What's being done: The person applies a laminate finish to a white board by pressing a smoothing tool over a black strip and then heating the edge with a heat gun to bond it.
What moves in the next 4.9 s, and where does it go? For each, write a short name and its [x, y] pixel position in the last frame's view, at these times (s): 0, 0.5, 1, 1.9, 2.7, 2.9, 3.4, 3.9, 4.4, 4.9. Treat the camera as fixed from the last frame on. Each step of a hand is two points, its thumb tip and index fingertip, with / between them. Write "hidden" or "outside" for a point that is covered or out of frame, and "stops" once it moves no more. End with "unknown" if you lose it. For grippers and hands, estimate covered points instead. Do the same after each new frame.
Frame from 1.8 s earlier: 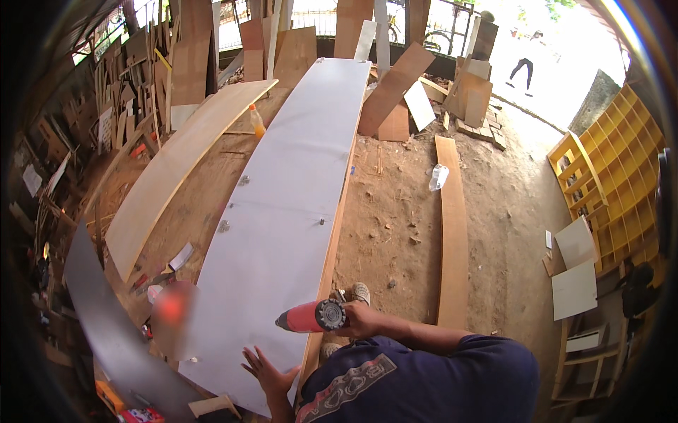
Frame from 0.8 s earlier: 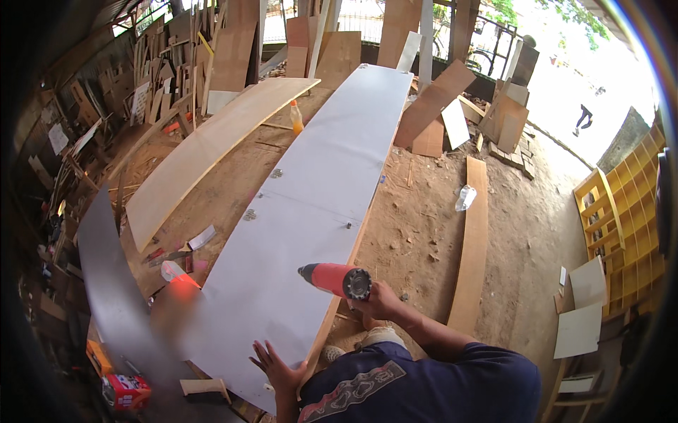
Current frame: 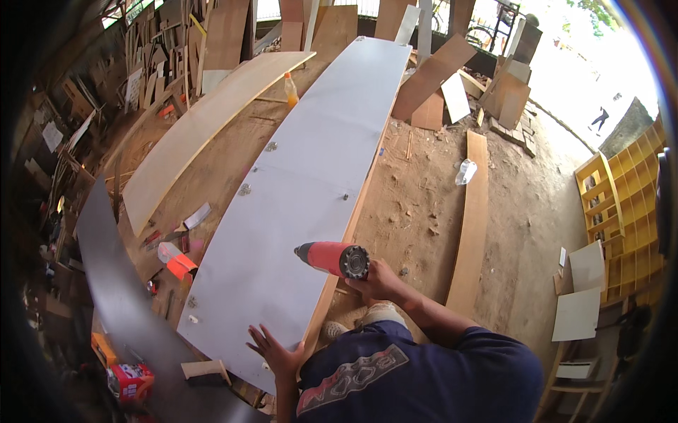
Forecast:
red heat gun: [333, 259] [320, 285] [312, 308] [309, 309] [330, 296] [343, 267] [320, 299] [290, 246] [285, 237] [261, 272]
right hand: [349, 281]/[348, 269] [337, 304]/[332, 291] [333, 320]/[324, 305] [331, 329]/[319, 311] [349, 318]/[340, 303] [358, 293]/[355, 282] [341, 319]/[332, 304] [305, 269]/[309, 263] [299, 260]/[305, 254] [278, 290]/[282, 284]

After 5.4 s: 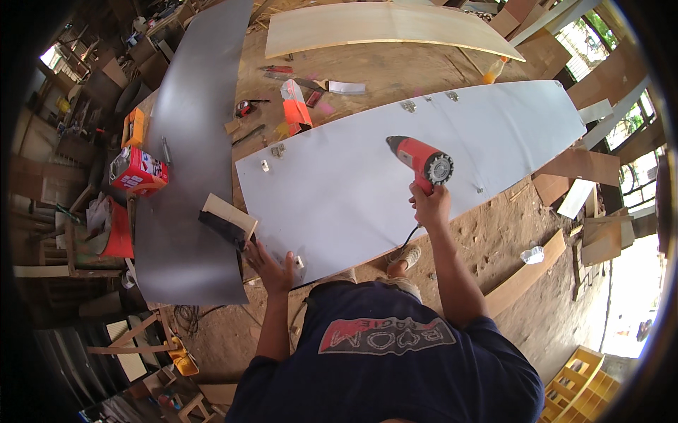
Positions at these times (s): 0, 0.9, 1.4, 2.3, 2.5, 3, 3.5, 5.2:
red heat gun: [421, 159] [420, 150] [385, 151] [364, 160] [401, 145] [375, 173] [433, 157] [398, 178]
right hand: [413, 184]/[418, 188] [410, 176]/[414, 178] [383, 181]/[389, 182] [365, 190]/[370, 190] [394, 172]/[398, 176] [376, 203]/[379, 200] [421, 182]/[424, 185] [395, 209]/[397, 207]

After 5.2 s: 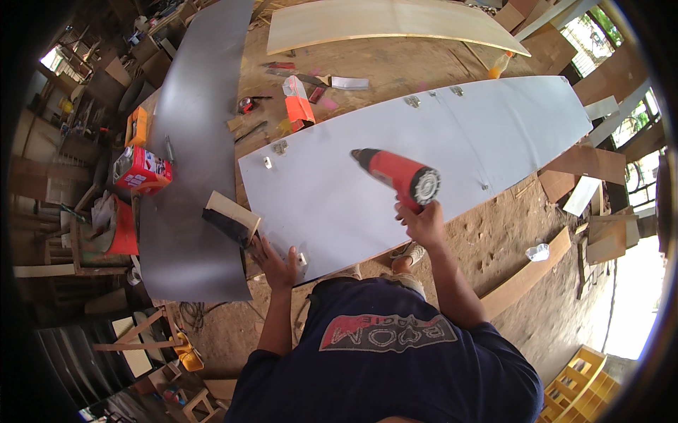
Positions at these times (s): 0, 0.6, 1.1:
red heat gun: [400, 174] [392, 180] [401, 159]
left hand: [293, 249]/[261, 236] [295, 247]/[262, 237] [291, 257]/[261, 253]
right hand: [398, 206]/[400, 204] [392, 210]/[393, 206] [401, 190]/[402, 187]

